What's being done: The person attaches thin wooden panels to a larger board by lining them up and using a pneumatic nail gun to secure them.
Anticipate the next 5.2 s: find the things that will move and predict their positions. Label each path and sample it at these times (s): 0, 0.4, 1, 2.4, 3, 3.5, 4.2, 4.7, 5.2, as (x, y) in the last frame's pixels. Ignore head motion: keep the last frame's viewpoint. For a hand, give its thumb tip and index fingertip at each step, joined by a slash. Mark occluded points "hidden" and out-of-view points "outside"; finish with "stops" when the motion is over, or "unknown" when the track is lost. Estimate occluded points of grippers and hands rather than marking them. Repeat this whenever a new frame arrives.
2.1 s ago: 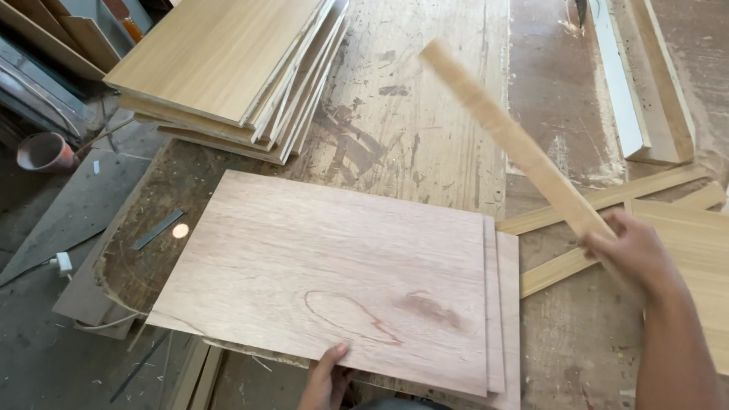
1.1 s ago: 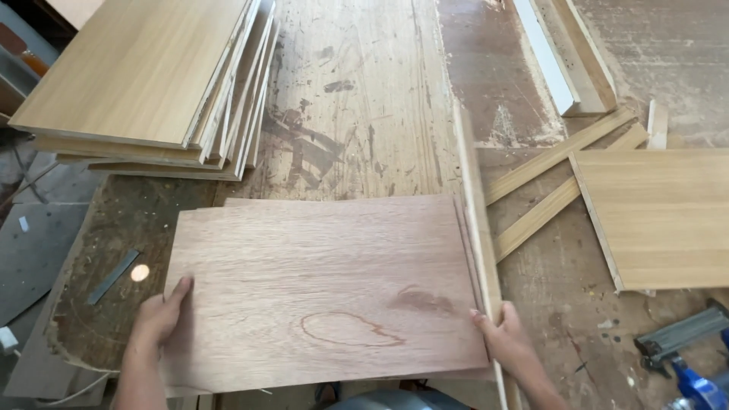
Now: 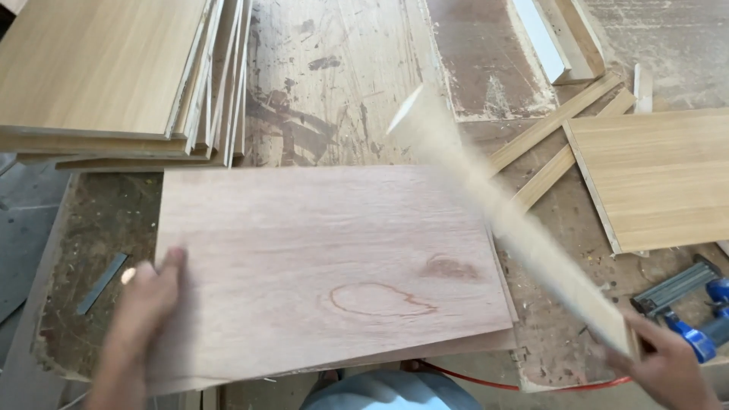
pinkish plywood panel with oval mark: (325, 268) (298, 222) (305, 247) (260, 102) (201, 125) (298, 212) (369, 240) (356, 243) (350, 253)
thin wooden strip: (518, 228) (384, 385) (329, 357) (350, 326) (350, 326) (366, 328) (368, 337) (370, 343) hidden
thin wooden strip: (560, 163) (560, 163) (560, 163) (568, 206) (379, 219) hidden hidden hidden hidden
left hand: (179, 246)/(160, 275) (155, 149)/(122, 182) (156, 189)/(152, 238) outside outside (75, 302)/(104, 313) (168, 239)/(178, 260) (198, 278)/(169, 274) (216, 370)/(196, 368)
right hand: (596, 354)/(604, 313) (471, 402)/(470, 350) (475, 369)/(461, 353) (583, 257)/(545, 246) (433, 226)/(424, 195) (481, 306)/(469, 302) (511, 258)/(512, 260) (503, 288)/(513, 275) (517, 329)/(520, 301)

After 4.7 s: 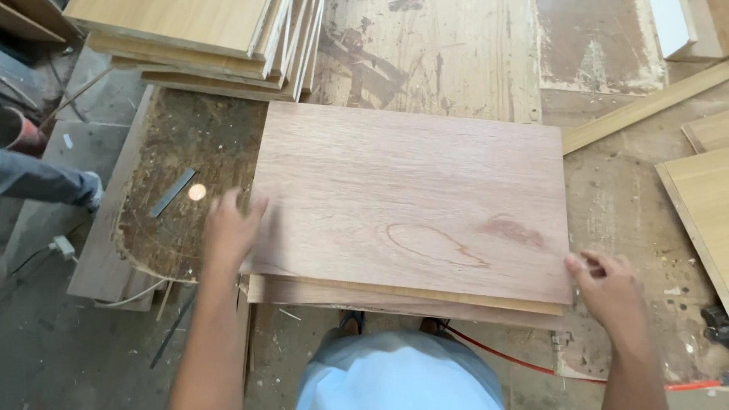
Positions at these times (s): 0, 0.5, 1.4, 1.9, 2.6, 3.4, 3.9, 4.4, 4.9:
pinkish plywood panel with oval mark: (412, 196) (404, 206) (401, 213) (396, 213) (393, 216) (390, 213) (389, 212) (400, 210) (404, 209)
blue pneumatic nail gun: (718, 326) (718, 326) (718, 326) (718, 326) (718, 326) (718, 326) (718, 326) (718, 326) outside
left hand: (267, 196)/(239, 190) (269, 287)/(251, 282) (278, 298)/(258, 294) (270, 296)/(252, 284) (575, 314)/(585, 297) (567, 305)/(577, 292) (566, 305)/(574, 296) (575, 311)/(576, 299) (575, 311)/(579, 298)
right hand: (565, 265)/(577, 255) (568, 310)/(576, 284) (573, 305)/(575, 297) (570, 305)/(575, 298) (571, 304)/(570, 298) (567, 302)/(570, 298) (567, 303)/(569, 298) outside outside

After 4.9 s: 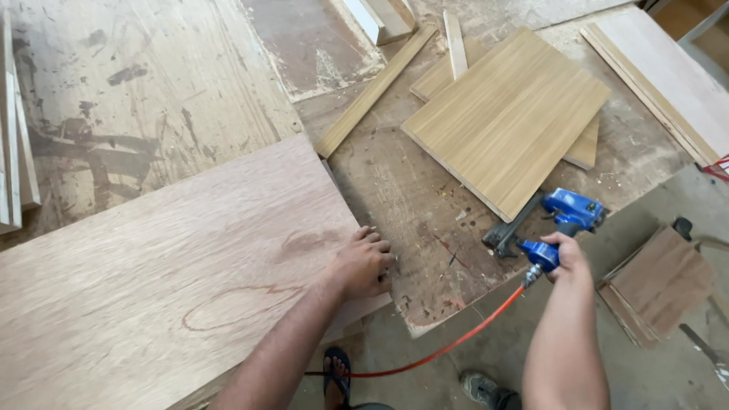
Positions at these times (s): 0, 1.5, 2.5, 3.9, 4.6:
pinkish plywood panel with oval mark: (177, 285) (159, 303) (152, 304) (151, 309) (146, 312)
blue pneumatic nail gun: (552, 228) (419, 293) (373, 315) (353, 365) (358, 321)
left hand: (389, 284)/(388, 270) (351, 297)/(359, 274) (301, 328)/(306, 302) (237, 370)/(229, 336) (238, 369)/(230, 337)
right hand: (545, 237)/(546, 239) (407, 289)/(432, 306) (364, 317)/(373, 312) (375, 376)/(346, 335) (358, 327)/(369, 322)

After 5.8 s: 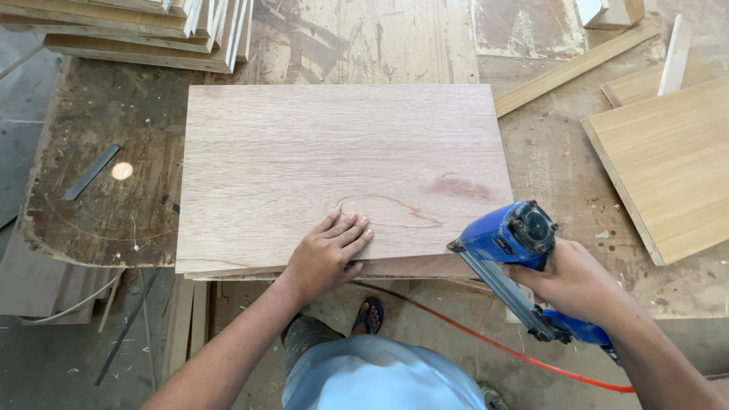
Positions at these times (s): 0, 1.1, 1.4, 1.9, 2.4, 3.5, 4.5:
blue pneumatic nail gun: (526, 268) (551, 277) (523, 271) (500, 276) (503, 268) (496, 274) (466, 270)
left hand: (363, 260)/(373, 231) (433, 251)/(453, 235) (376, 256)/(403, 240) (265, 271)/(219, 232) (212, 279)/(184, 239) (220, 290)/(195, 262) (375, 265)/(380, 245)
right hand: (509, 271)/(522, 278) (527, 279)/(550, 306) (499, 276)/(524, 297) (484, 283)/(509, 302) (483, 270)/(500, 288) (479, 279)/(498, 288) (454, 279)/(476, 279)

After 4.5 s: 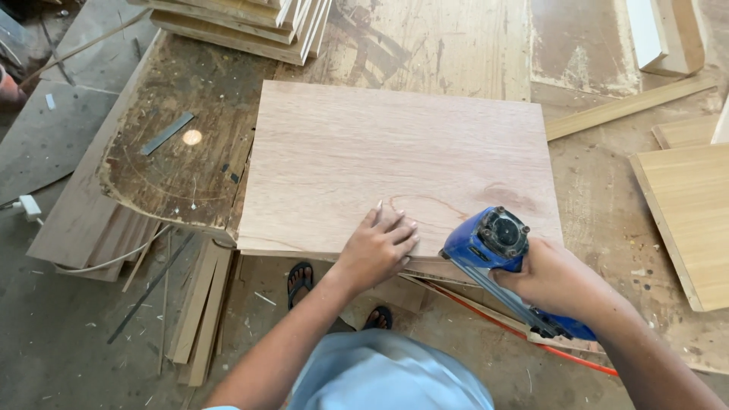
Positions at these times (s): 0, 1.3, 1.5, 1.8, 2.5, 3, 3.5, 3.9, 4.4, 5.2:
pinkish plywood panel with oval mark: (401, 171) (405, 171) (403, 172) (405, 171) (388, 177) (387, 182) (385, 183) (382, 184) (386, 185) (407, 195)
blue pneumatic nail gun: (507, 268) (431, 245) (429, 246) (434, 245) (365, 244) (361, 257) (351, 267) (338, 274) (359, 272) (370, 271)
left hand: (411, 256)/(420, 237) (347, 258)/(360, 227) (348, 258)/(360, 228) (347, 256)/(357, 228) (260, 254)/(241, 209) (272, 276)/(250, 241) (268, 280)/(255, 251) (270, 281)/(250, 256) (275, 284)/(273, 267) (274, 289)/(278, 254)
right hand: (493, 274)/(515, 278) (418, 254)/(414, 242) (418, 256)/(411, 241) (419, 261)/(426, 257) (346, 260)/(373, 265) (340, 267)/(362, 273) (329, 281)/(353, 289) (319, 286)/(347, 295) (340, 279)/(364, 282) (350, 284)/(371, 280)

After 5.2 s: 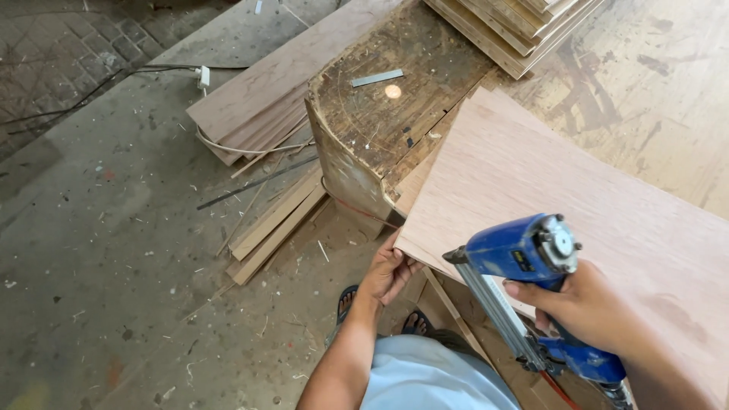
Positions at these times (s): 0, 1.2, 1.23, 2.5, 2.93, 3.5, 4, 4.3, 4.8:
pinkish plywood panel with oval mark: (581, 245) (575, 233) (576, 232) (587, 224) (582, 220) (581, 218) (580, 210) stops
blue pneumatic nail gun: (533, 290) (526, 270) (530, 269) (470, 201) (477, 197) (495, 205) (535, 250) (535, 258) (544, 285)
left hand: (401, 253)/(410, 226) (404, 239)/(402, 232) (404, 239)/(400, 232) (440, 176)/(422, 139) (440, 175)/(417, 138) (440, 170)/(421, 138) (457, 235)/(478, 211) stops
right hand: (508, 290)/(526, 298) (506, 274)/(510, 267) (511, 272)/(514, 265) (456, 193)/(469, 207) (456, 204)/(470, 217) (468, 206)/(480, 213) (518, 251)/(529, 279) (518, 255)/(536, 275) (528, 282)/(545, 297)

